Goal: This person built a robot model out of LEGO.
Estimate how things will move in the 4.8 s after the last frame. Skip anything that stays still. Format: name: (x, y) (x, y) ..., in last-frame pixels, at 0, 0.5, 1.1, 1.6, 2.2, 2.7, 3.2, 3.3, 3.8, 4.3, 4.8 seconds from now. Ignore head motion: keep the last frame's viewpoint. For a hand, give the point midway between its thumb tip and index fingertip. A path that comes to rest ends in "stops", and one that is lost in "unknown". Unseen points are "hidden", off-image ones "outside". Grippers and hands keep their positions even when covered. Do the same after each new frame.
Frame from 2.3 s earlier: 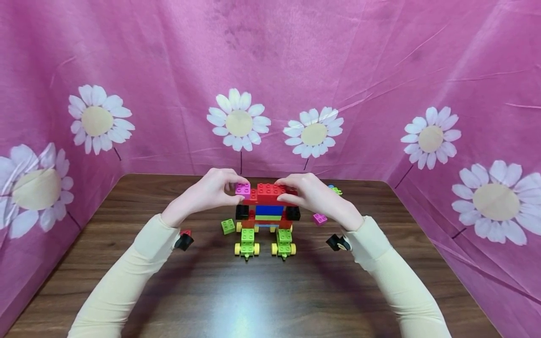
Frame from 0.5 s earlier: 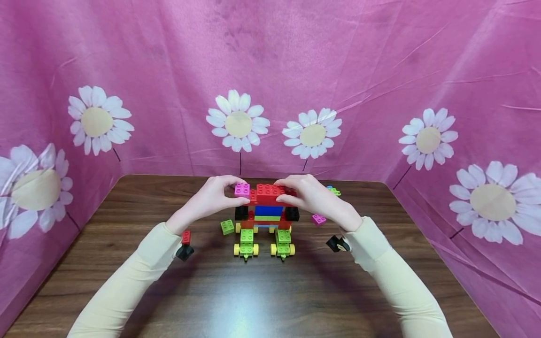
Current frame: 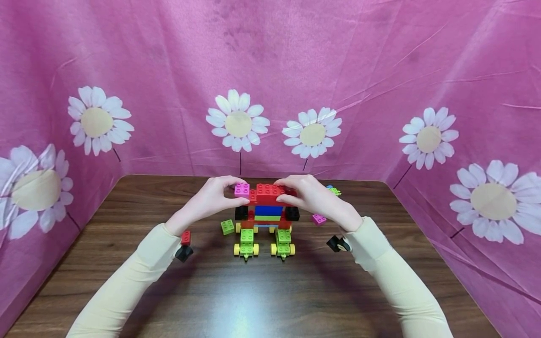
pink 2x2 LEGO brick: (319, 219) (319, 219) (319, 219) (319, 219) (319, 219) (319, 219) (319, 219) (319, 218) (318, 218) (317, 216) (314, 202)
right hand: (280, 194) (280, 194) (280, 195) (281, 195) (288, 194) (308, 191) (324, 212) (324, 216) (326, 220) (323, 216) (321, 203)

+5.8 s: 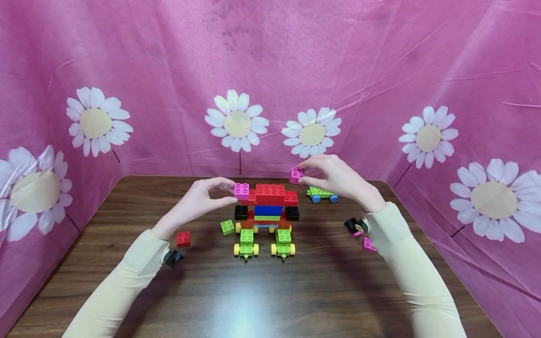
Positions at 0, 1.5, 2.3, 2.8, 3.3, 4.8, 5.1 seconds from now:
pink 2x2 LEGO brick: (297, 176) (239, 182) stops
right hand: (304, 177) (244, 184) stops

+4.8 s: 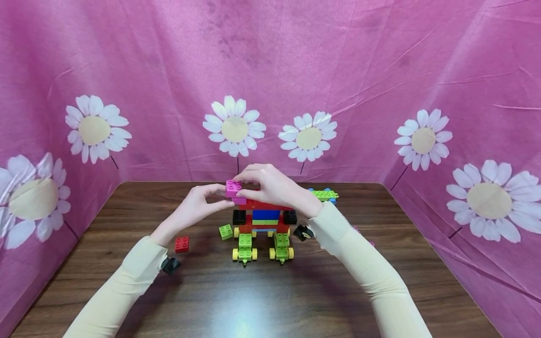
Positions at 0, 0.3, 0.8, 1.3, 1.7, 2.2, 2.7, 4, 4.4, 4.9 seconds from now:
left hand: (238, 200) (238, 200) (238, 200) (233, 195) (234, 188) (235, 189) stops
right hand: (238, 191) (240, 190) (242, 190) (242, 190) (242, 190) (242, 189) (248, 194) stops

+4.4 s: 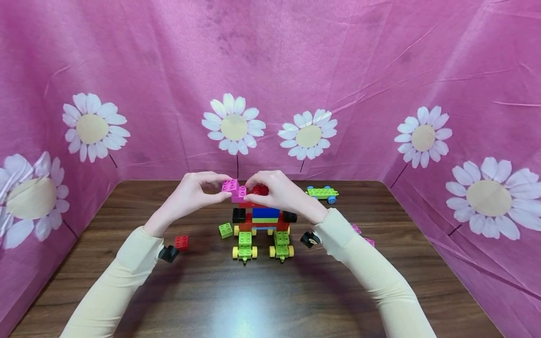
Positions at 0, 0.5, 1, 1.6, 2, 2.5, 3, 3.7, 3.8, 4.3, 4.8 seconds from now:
left hand: (236, 189) (236, 190) (237, 191) (237, 191) (237, 190) (237, 190) (249, 189) (267, 192) (267, 193) stops
right hand: (249, 196) (249, 196) (249, 197) (249, 197) (247, 198) (247, 197) (260, 194) (322, 192) (332, 197) (358, 219) (358, 230)

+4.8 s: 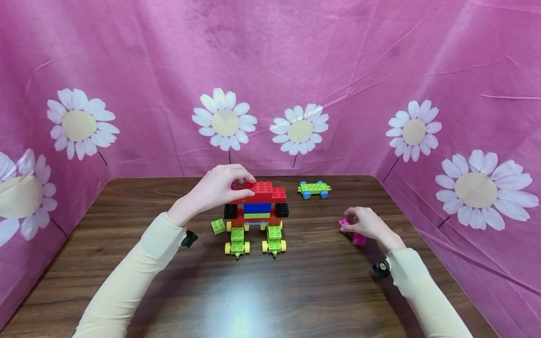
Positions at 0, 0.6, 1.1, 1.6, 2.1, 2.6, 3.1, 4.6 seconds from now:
pink 2x2 LEGO brick: (345, 224) (329, 203) (301, 187) (289, 186) (286, 188) stops
left hand: (259, 191) (265, 189) (277, 191) (276, 191) (276, 191) (279, 190) (279, 190) (285, 191)
right hand: (350, 225) (335, 203) (309, 187) (296, 187) (292, 190) (291, 189) (289, 190) (313, 187)

